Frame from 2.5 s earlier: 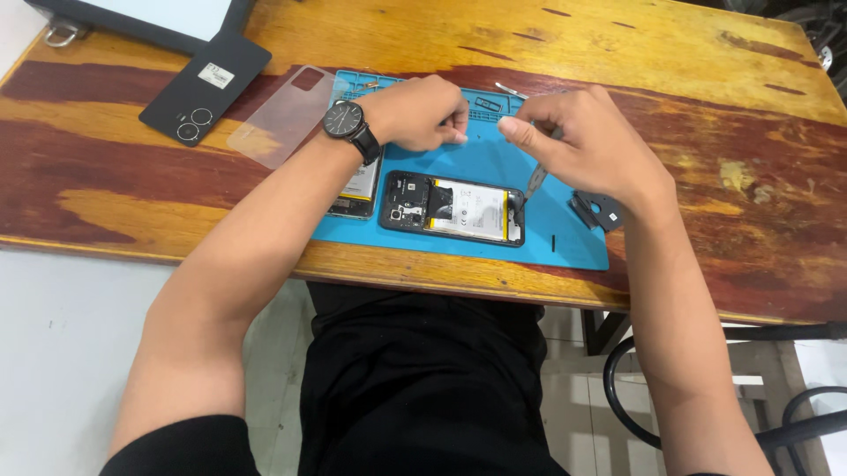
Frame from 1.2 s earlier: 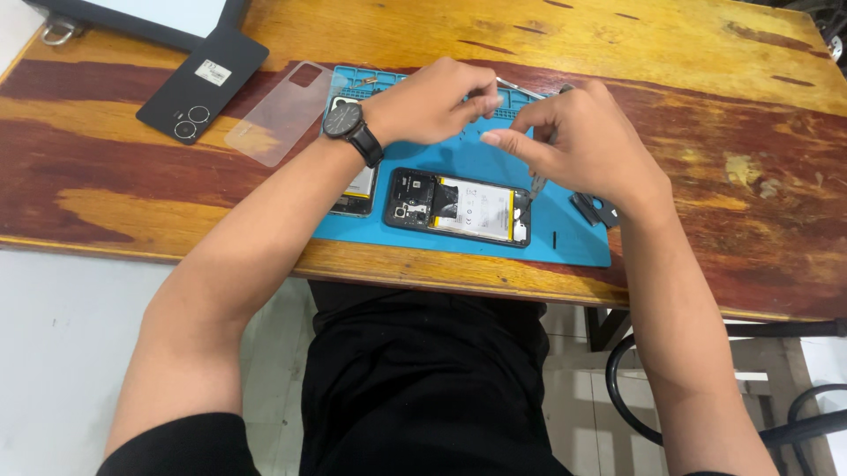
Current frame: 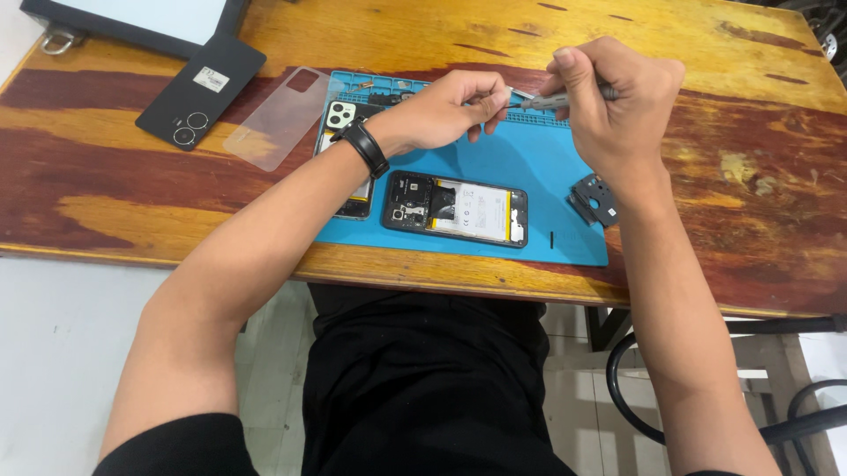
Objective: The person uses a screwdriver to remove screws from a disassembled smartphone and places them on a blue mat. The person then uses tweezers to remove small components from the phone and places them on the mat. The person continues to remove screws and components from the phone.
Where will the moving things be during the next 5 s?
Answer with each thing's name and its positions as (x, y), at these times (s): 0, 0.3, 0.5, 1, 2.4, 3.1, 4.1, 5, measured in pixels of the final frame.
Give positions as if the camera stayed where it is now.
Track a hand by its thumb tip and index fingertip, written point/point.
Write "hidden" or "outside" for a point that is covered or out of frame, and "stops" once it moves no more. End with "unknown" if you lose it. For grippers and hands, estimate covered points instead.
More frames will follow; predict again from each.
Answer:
gray precision screwdriver: (561, 100) (563, 101) (562, 100) (465, 110) (427, 141) (425, 145) (405, 150) hidden
left hand: (510, 95)/(496, 123) (511, 102)/(501, 121) (510, 108)/(500, 118) (438, 148)/(422, 157) (400, 174)/(403, 164) (392, 169)/(403, 161) (405, 133)/(401, 136) (444, 136)/(438, 124)
right hand: (566, 48)/(558, 74) (579, 44)/(563, 71) (575, 39)/(559, 71) (443, 40)/(449, 82) (397, 82)/(413, 116) (395, 87)/(412, 118) (365, 111)/(387, 125) (341, 121)/(372, 133)

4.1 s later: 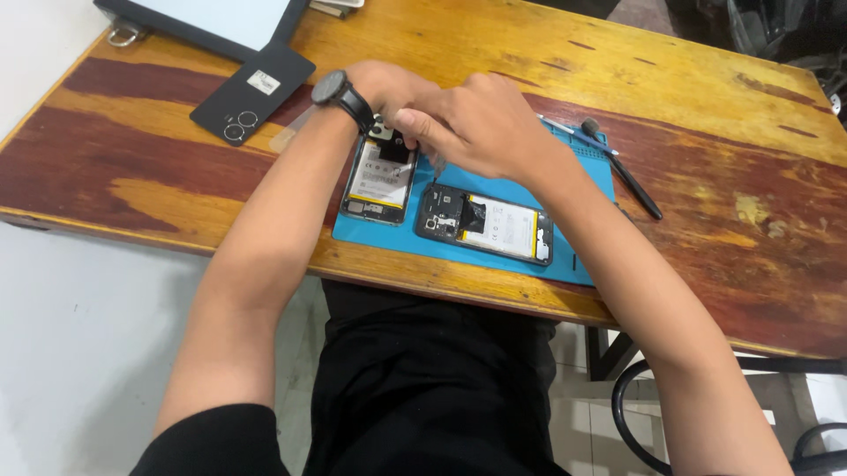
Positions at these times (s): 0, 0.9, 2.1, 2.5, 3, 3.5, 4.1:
gray precision screwdriver: (438, 161) hidden hidden hidden hidden (530, 106) (543, 101)
left hand: (432, 146)/(428, 148) (469, 152)/(463, 141) (474, 136)/(474, 128) (480, 126)/(484, 109) (474, 100)/(477, 94) (489, 82)/(478, 95) (494, 57)/(478, 74)
right hand: (408, 121)/(422, 136) (387, 128)/(410, 142) (390, 141)/(402, 131) (404, 155)/(426, 153) (409, 180)/(421, 162) (505, 122)/(510, 106) (521, 100)/(535, 89)

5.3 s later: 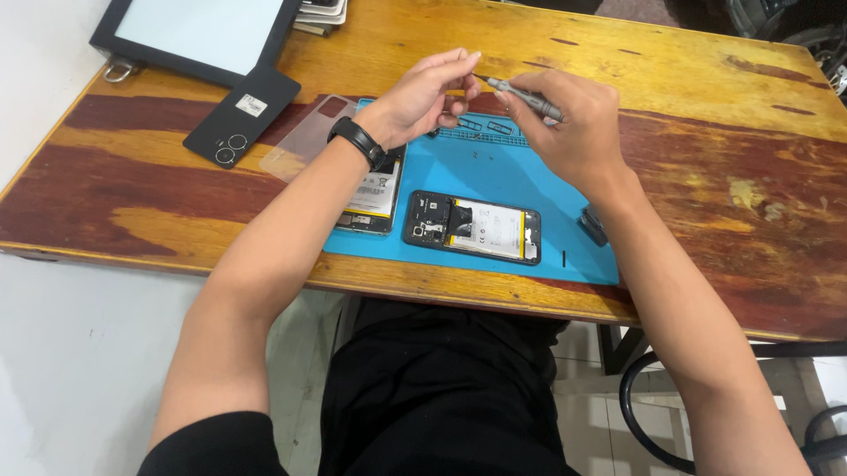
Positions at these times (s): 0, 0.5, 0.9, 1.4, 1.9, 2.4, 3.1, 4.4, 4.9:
gray precision screwdriver: (524, 98) (526, 97) (531, 96) (520, 126) (487, 168) (479, 176) (463, 176) (471, 170) (464, 178)
left hand: (474, 55)/(466, 76) (473, 55)/(464, 77) (479, 63)/(470, 82) (473, 121)/(460, 145) (458, 189)/(442, 198) (450, 203)/(438, 197) (428, 113)/(431, 118) (464, 145)/(455, 139) (461, 133)/(458, 125)
right hand: (503, 95)/(517, 86) (503, 94)/(516, 84) (505, 90)/(518, 81) (510, 89)/(522, 116) (470, 129)/(497, 156) (459, 150)/(485, 166) (447, 149)/(450, 152) (467, 133)/(448, 144) (448, 150)/(448, 147)

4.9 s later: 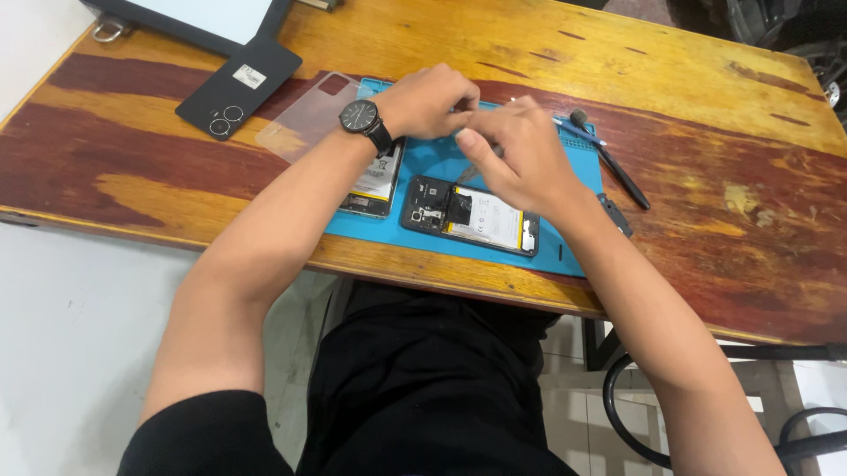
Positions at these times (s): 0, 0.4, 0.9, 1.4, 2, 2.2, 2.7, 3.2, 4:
gray precision screwdriver: (474, 168) (482, 165) (488, 158) (565, 81) (568, 82) (567, 81) (567, 88) (533, 114) (480, 157)
left hand: (469, 122)/(466, 114) (473, 113)/(467, 108) (480, 102)/(470, 98) (497, 42)/(488, 74) (508, 56)/(495, 89) (509, 56)/(497, 90) (513, 73)/(500, 92) (491, 100)/(468, 131) (455, 179)/(430, 182)
right hand: (460, 138)/(459, 135) (474, 117)/(472, 142) (476, 124)/(483, 145) (599, 38)/(577, 68) (603, 32)/(581, 68) (601, 31)/(579, 68) (598, 34)/(576, 68) (557, 54)/(539, 88) (472, 107)/(486, 140)

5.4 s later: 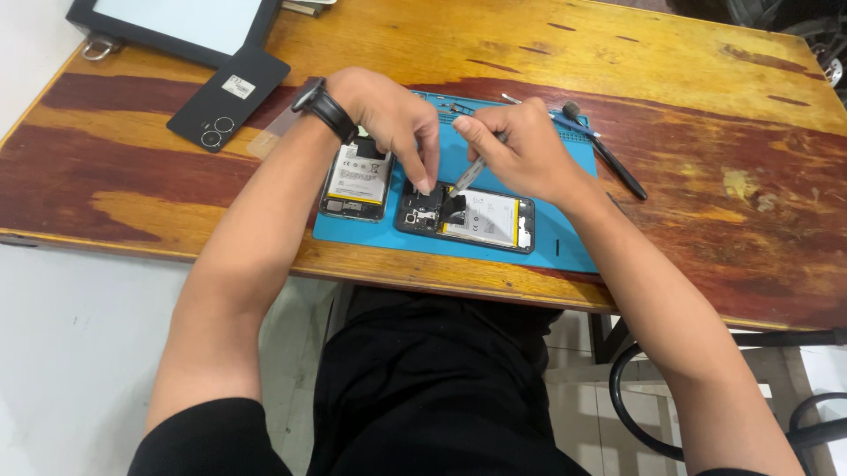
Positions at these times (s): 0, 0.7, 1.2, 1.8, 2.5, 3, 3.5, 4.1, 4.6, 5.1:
gray precision screwdriver: (472, 172) (498, 151) (510, 136) (518, 126) (522, 124) (557, 81) (559, 81) (493, 155) (465, 188) (460, 197)
left hand: (419, 194)/(425, 190) (429, 212)/(431, 204) (453, 157)/(435, 164) (437, 151)/(439, 147) (442, 144)/(443, 140) (498, 83)/(487, 110) (499, 81)/(491, 108) (437, 198)/(446, 195) (431, 238)/(426, 225) (429, 238)/(428, 222)
right hand: (457, 123)/(474, 155) (482, 99)/(503, 133) (504, 77)/(515, 115) (516, 65)/(527, 103) (521, 67)/(533, 101) (590, 20)/(575, 63) (591, 14)/(578, 63) (488, 96)/(497, 134) (446, 142)/(465, 166) (434, 163)/(451, 172)

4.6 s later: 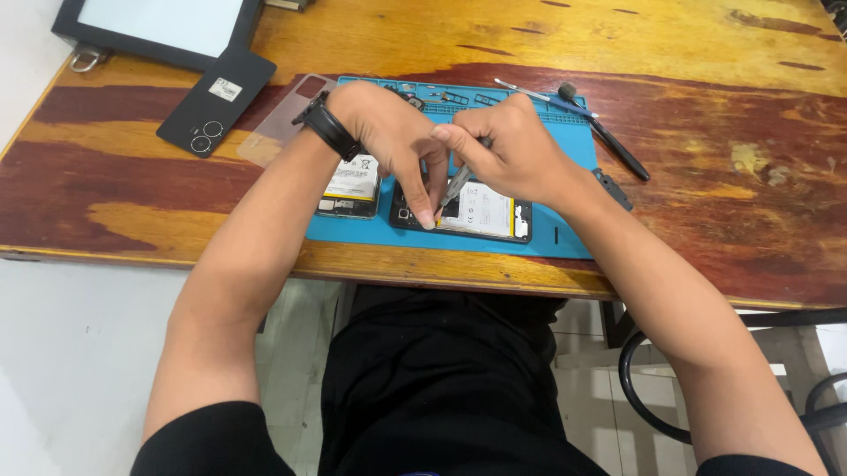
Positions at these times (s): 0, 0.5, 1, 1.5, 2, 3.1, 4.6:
gray precision screwdriver: (461, 178) (454, 188) (451, 194) (436, 196) (429, 183) (422, 191) (534, 86)
left hand: (427, 232)/(424, 218) (426, 232)/(426, 216) (424, 227)/(427, 213) (422, 110)/(413, 107) (437, 116)/(439, 110) (443, 119)/(438, 108) (461, 84)/(461, 101)
right hand: (437, 132)/(459, 156) (426, 155)/(445, 163) (423, 163)/(448, 171) (400, 169)/(419, 169) (387, 144)/(392, 164) (383, 162)/(406, 192) (556, 43)/(546, 73)

